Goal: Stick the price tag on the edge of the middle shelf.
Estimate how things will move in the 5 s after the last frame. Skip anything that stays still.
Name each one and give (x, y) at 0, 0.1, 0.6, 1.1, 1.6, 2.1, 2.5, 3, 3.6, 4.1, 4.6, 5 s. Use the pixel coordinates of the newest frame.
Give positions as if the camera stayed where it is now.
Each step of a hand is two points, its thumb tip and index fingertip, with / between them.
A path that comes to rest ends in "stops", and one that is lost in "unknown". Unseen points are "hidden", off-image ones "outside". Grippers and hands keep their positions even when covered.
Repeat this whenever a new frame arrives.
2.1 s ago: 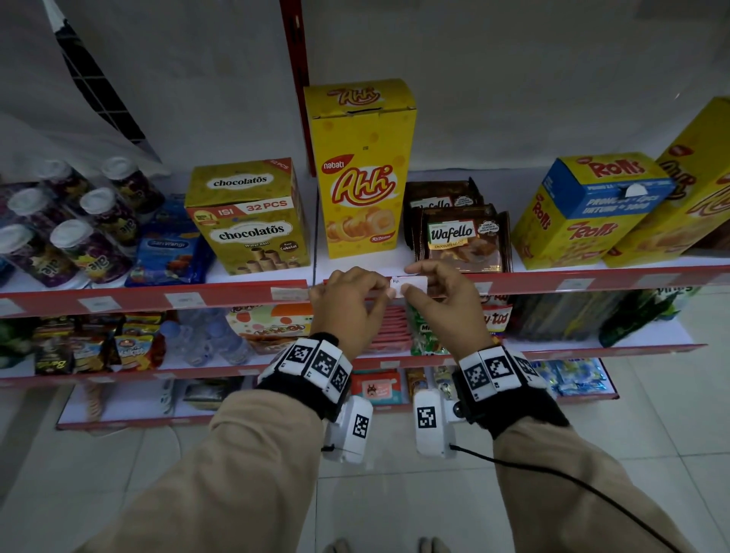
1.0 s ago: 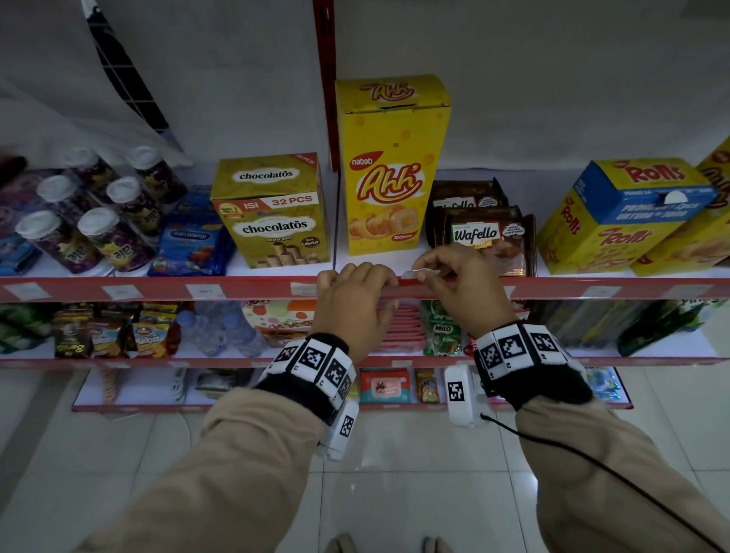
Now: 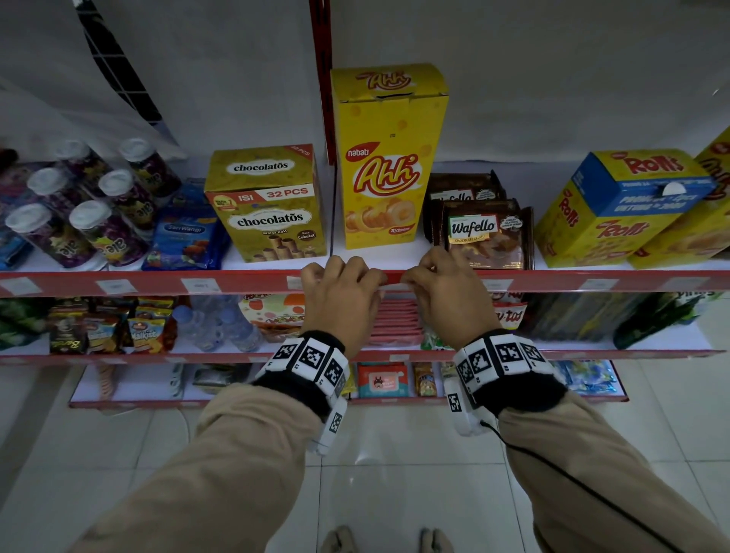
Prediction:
small pale price tag: (294, 283) (294, 283) (294, 283) (294, 283) (294, 283) (294, 283) (294, 283) (287, 288) (297, 273) (278, 284) (279, 300) (280, 296)
left hand: (377, 288)/(375, 281) (376, 286)/(375, 283) (374, 281)/(370, 282) (365, 289)/(368, 277) (333, 308)/(335, 286) (280, 320)/(280, 270) (269, 324)/(272, 272) (263, 319)/(272, 283) (266, 279)/(272, 278) (272, 293)/(269, 292) (274, 306)/(266, 305) (261, 295)/(258, 293)
right hand: (418, 283)/(412, 282) (419, 284)/(412, 281) (423, 286)/(415, 282) (431, 291)/(422, 286) (387, 301)/(381, 281) (306, 322)/(321, 277) (304, 316)/(321, 276) (306, 293)/(313, 285) (298, 279)/(308, 281) (275, 283)/(276, 257) (290, 293)/(284, 287) (301, 287)/(290, 287)

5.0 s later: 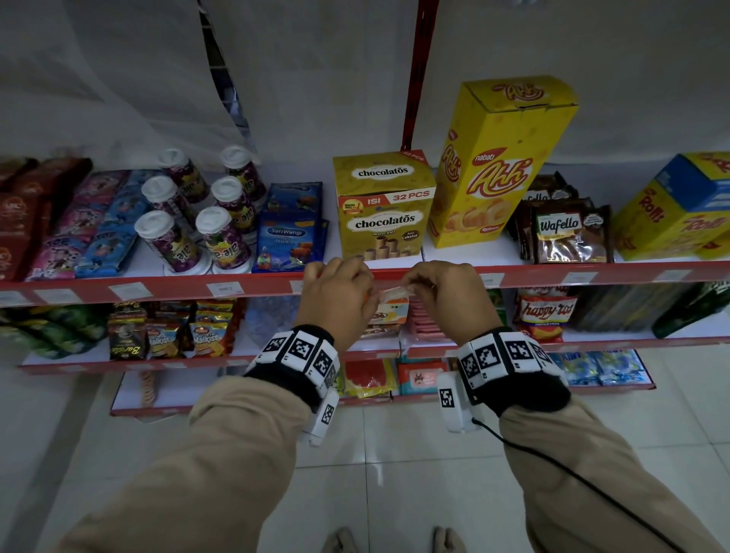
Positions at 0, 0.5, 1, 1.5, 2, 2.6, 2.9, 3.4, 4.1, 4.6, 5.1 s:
small pale price tag: (394, 293) (390, 276) (390, 286) (390, 286) (392, 286) (392, 286) (394, 284) (394, 282) (401, 283) stops
left hand: (376, 293)/(367, 291) (375, 291)/(370, 269) (375, 281)/(370, 280) (370, 284)/(368, 280) (376, 280)/(371, 280) (375, 281)/(371, 278) (371, 278)/(368, 278) (367, 281)/(363, 282) (269, 297)/(276, 278) (275, 317)/(282, 284) (282, 318)/(280, 286)
right hand: (415, 284)/(403, 285) (416, 269)/(406, 267) (409, 291)/(405, 284) (412, 286)/(411, 283) (412, 288)/(416, 285) (416, 287)/(418, 285) (416, 285)/(421, 276) (420, 282)/(427, 275) (321, 297)/(324, 283) (313, 302)/(310, 285) (308, 301)/(312, 286)

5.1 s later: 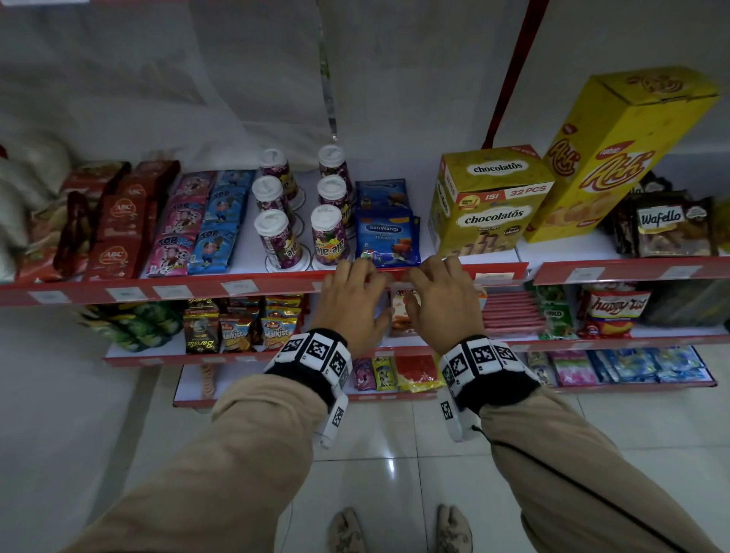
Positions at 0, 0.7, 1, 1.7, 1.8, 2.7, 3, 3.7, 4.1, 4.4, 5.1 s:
small white price tag: (400, 285) (408, 255) (394, 265) (392, 267) (390, 271) (390, 286) (392, 285) (400, 283) stops
left hand: (389, 313)/(385, 281) (385, 278)/(380, 272) (384, 274)/(375, 273) (372, 290)/(370, 275) (369, 285)/(372, 262) (372, 285)/(373, 276) (369, 289)/(371, 277) (319, 308)/(324, 269) (295, 315)/(307, 281) (298, 326)/(306, 285) (292, 317)/(303, 280)
right hand: (414, 296)/(415, 281) (410, 256)/(413, 245) (395, 269)/(400, 258) (412, 258)/(405, 255) (410, 266)/(404, 261) (417, 286)/(409, 281) (421, 289)/(413, 283) (370, 299)/(363, 276) (359, 309)/(348, 288) (344, 310)/(336, 285) (340, 294)/(342, 285)

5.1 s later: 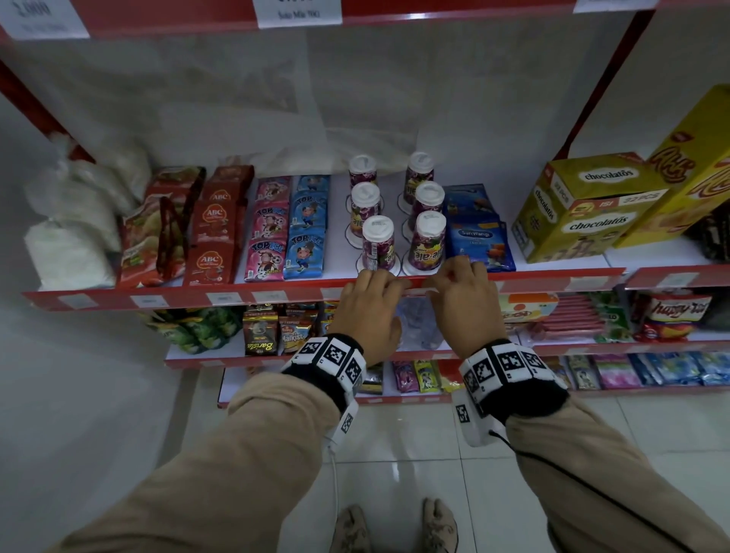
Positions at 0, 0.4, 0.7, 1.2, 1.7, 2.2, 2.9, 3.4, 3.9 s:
small white price tag: (417, 292) (425, 261) (420, 282) (416, 288) (406, 289) (408, 291) (407, 292) (401, 291) (401, 291)
left hand: (394, 321)/(401, 285) (406, 300)/(400, 281) (400, 284)/(395, 280) (395, 292)/(392, 290) (390, 301)/(393, 280) (389, 303)/(391, 283) (386, 312)/(388, 286) (353, 309)/(356, 290) (299, 324)/(305, 293)
right hand: (439, 298)/(439, 289) (431, 271)/(436, 251) (415, 290)/(418, 282) (433, 287)/(425, 280) (426, 285)/(421, 279) (433, 292)/(428, 287) (437, 298)/(431, 286) (413, 310)/(405, 287) (352, 312)/(348, 293)

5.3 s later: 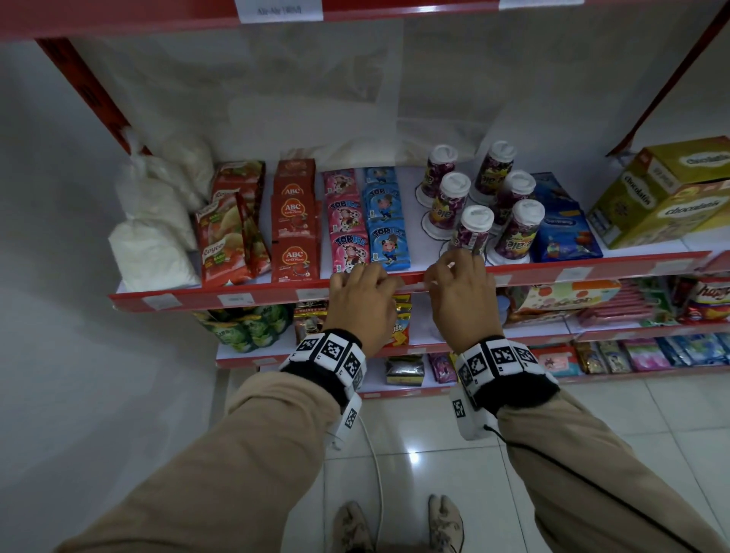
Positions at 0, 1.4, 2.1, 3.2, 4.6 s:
small white price tag: (413, 286) (399, 275) (397, 289) (397, 288) hidden
small white price tag: (313, 293) (313, 293) (313, 293) (313, 293) (375, 287)
left hand: (389, 301)/(396, 283) (379, 291)/(377, 272) (382, 292)/(379, 283) (371, 307)/(378, 284) (309, 320)/(335, 282)
right hand: (443, 289)/(440, 280) (420, 273)/(413, 270) (422, 288)/(420, 286) (422, 303)/(408, 281) (364, 290)/(364, 283)

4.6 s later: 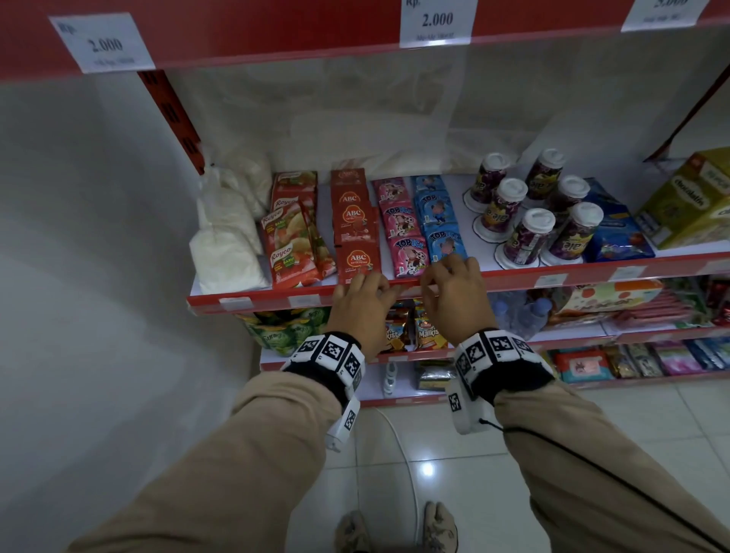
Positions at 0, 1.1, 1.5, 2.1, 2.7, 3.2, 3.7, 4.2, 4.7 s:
small white price tag: (409, 292) (420, 279) (411, 291) (416, 293) (416, 292) hidden hidden hidden hidden
left hand: (376, 319)/(400, 282) (399, 303)/(400, 280) (400, 308)/(399, 275) (401, 311)/(399, 286) (397, 314)/(399, 283) (360, 316)/(369, 284) (354, 321)/(361, 288) stops
right hand: (430, 289)/(429, 283) (435, 277)/(427, 275) (429, 286)/(423, 281) (443, 313)/(437, 292) (443, 299)/(439, 287) (408, 305)/(410, 290) (393, 306)/(389, 292) (392, 306)/(387, 293) (390, 293)/(389, 285)

